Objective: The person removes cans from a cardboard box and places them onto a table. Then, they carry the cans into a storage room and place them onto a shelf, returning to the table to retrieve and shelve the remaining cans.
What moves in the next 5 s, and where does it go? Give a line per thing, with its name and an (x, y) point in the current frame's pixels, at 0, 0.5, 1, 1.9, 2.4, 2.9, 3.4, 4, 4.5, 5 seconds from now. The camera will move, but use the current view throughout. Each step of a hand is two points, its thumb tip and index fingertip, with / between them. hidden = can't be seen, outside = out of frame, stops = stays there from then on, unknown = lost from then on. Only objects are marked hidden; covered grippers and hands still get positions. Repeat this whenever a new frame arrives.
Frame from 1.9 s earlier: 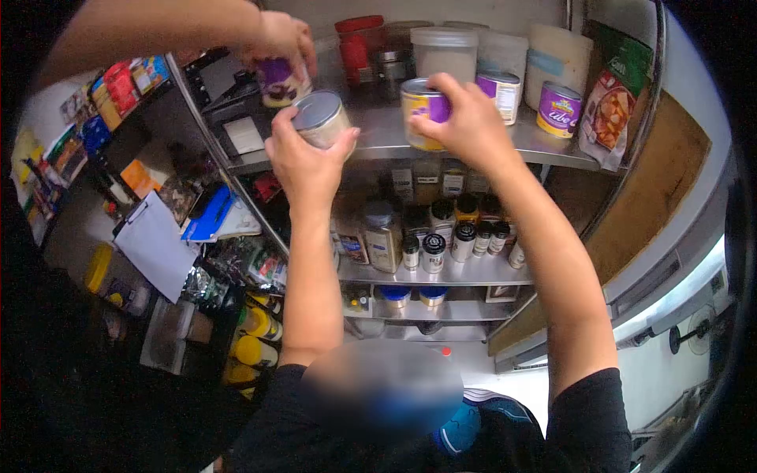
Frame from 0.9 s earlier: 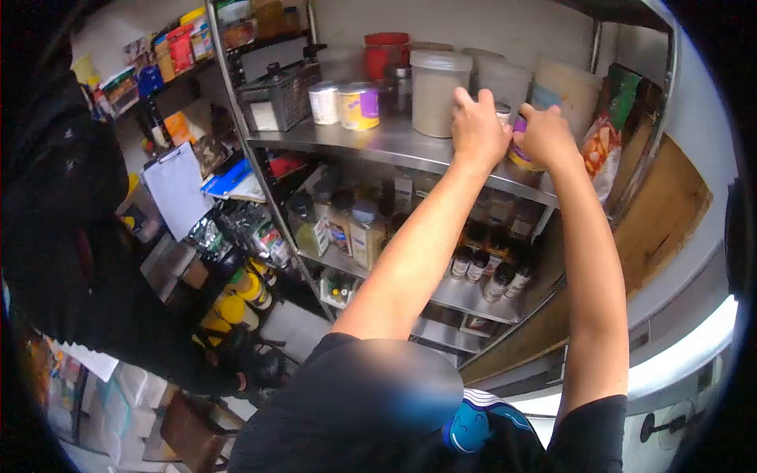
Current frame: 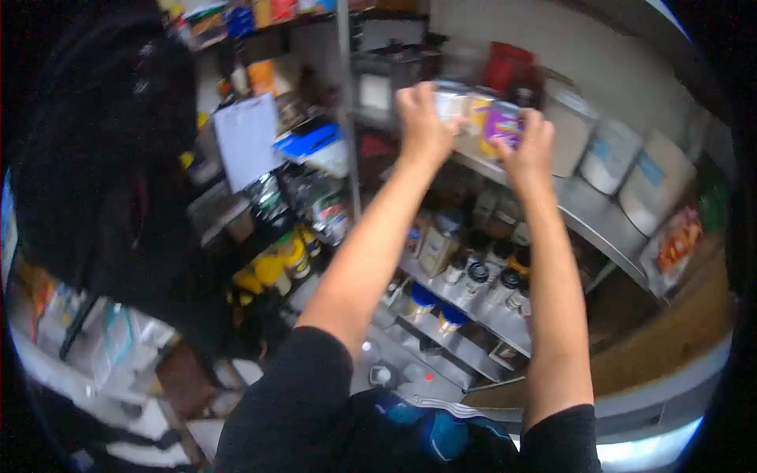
purple ube can: (503, 128) (484, 125) hidden hidden hidden (490, 121) (490, 121) (490, 121) (490, 121) hidden
three yellow and blue milk cans: hidden outside outside outside outside outside (627, 271) (613, 201) hidden hidden
left hand: (459, 122)/(434, 90) (381, 405)/(364, 387) outside outside unknown
right hand: (499, 140)/(523, 111) (490, 125)/(492, 110) (275, 415)/(259, 407) outside outside outside (648, 278)/(643, 233) (620, 203)/(648, 186) outside unknown

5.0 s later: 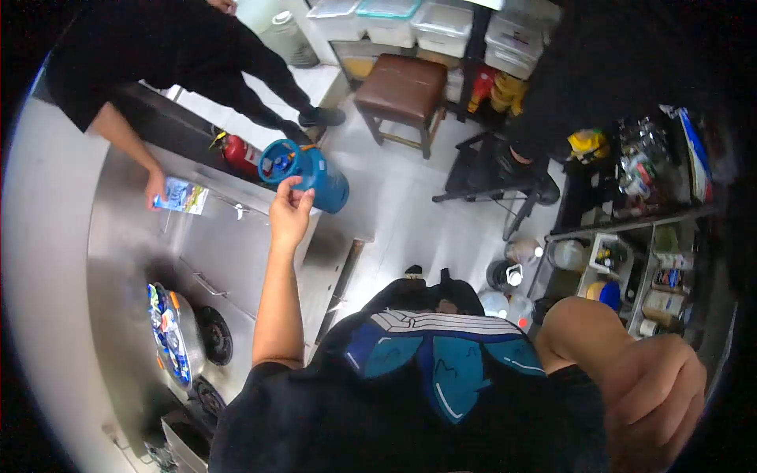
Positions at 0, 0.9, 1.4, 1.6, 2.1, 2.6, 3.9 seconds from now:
left hand: (313, 193)/(304, 183) (319, 180)/(312, 179) (290, 172)/(285, 171) (291, 147)/(286, 147) (286, 91)/(282, 92) (282, 26)/(281, 27) (184, 25)/(183, 30)

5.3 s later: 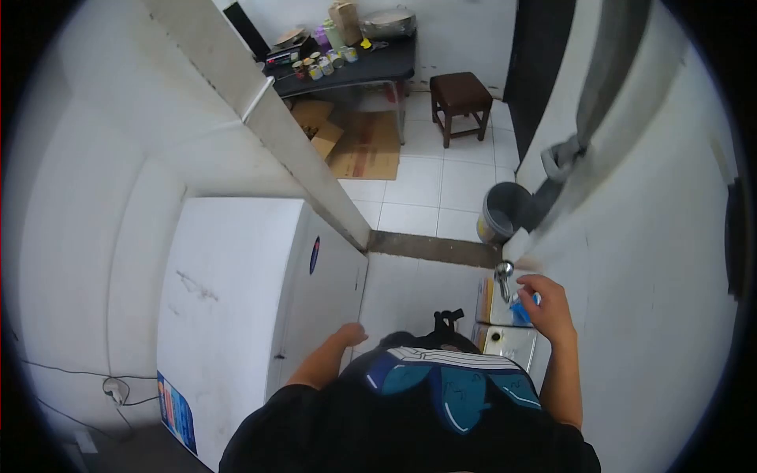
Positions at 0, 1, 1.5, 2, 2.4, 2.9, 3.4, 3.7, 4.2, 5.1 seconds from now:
left hand: (368, 337)/(362, 332) (371, 121)/(370, 123) (354, 92)/(351, 93) (331, 53)/(326, 54) (339, 54)/(327, 53) (342, 62)/(334, 59) (309, 99)/(303, 97) (285, 118)/(279, 116) (277, 126)/(275, 126) (297, 150)/(297, 152)
right hand: (523, 294)/(522, 283) (436, 80)/(434, 78) (412, 56)/(411, 55) (380, 46)/(379, 46) (370, 44)/(368, 44) (367, 45)/(365, 45) (306, 66)/(312, 56) (320, 66)/(324, 57) (333, 53)/(330, 49) (312, 136)/(310, 130)

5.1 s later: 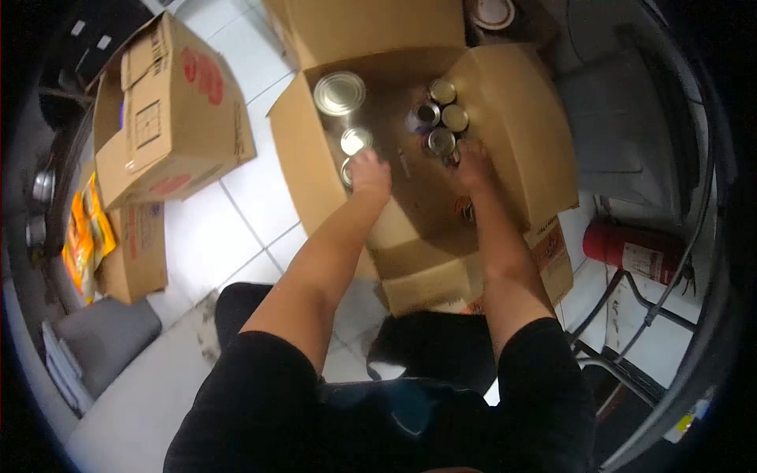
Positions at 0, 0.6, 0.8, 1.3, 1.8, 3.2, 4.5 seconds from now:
black peeled tomato can: (464, 154) (483, 278) outside hidden (696, 388) hidden hidden
black peeled tomato can: (356, 173) (356, 163) (382, 181) hidden hidden hidden hidden
black peeled tomato can: (356, 143) (356, 143) (356, 143) hidden hidden (394, 174) hidden
left hand: (378, 175)/(372, 168) (369, 173)/(366, 163) (388, 187)/(392, 172) unknown
right hand: (450, 169)/(466, 144) (492, 330)/(518, 295) outside unknown

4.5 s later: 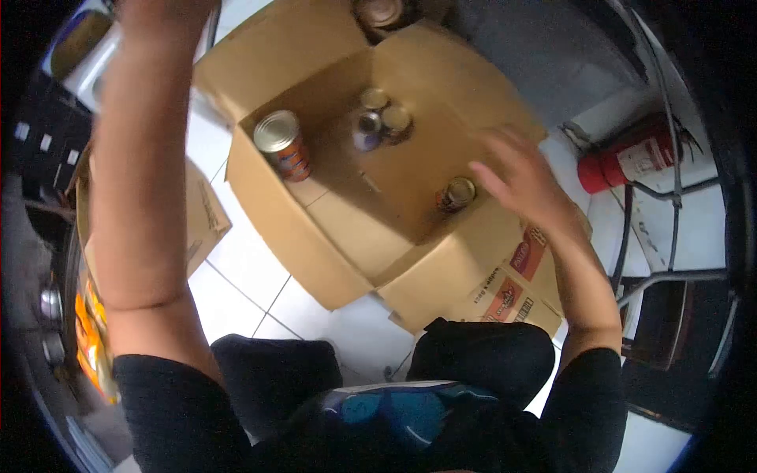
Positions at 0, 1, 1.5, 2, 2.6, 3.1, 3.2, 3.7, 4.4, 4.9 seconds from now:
black peeled tomato can: (455, 195) (565, 277) (691, 279) hidden hidden hidden hidden hidden hidden hidden
black peeled tomato can: (395, 122) (395, 122) (395, 122) (395, 122) (395, 122) (392, 116) (392, 119) (397, 150) hidden hidden
blue Cow Bell milk can: (368, 129) (370, 139) (395, 95) (332, 50) (311, 172) (312, 177) (313, 176) (318, 176) (314, 180) (319, 177)

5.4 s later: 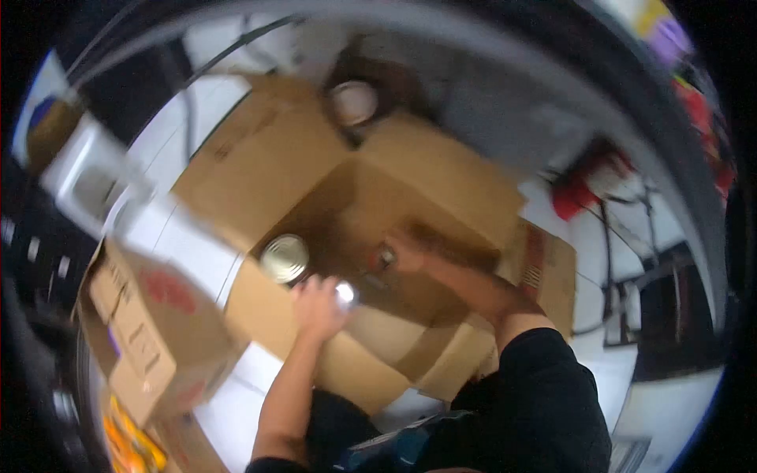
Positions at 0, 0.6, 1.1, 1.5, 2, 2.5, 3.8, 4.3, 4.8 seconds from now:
blue Cow Bell milk can: (343, 294) (346, 300) (335, 298) (243, 318) (266, 350) (270, 344) (270, 344) (270, 344) hidden
stack of orange cans: (286, 259) (286, 259) (286, 259) (286, 259) (286, 259) (298, 295) (374, 280) (426, 278) hidden
large open cardboard box: (367, 260) (367, 260) (367, 260) (374, 263) (375, 289) stops
left hand: (346, 313)/(334, 282) (344, 314)/(333, 283) (330, 308)/(311, 275) (225, 311)/(209, 298) (271, 351)/(246, 333) (242, 294)/(235, 284) (344, 308)/(304, 271) (411, 366)/(340, 288) unknown

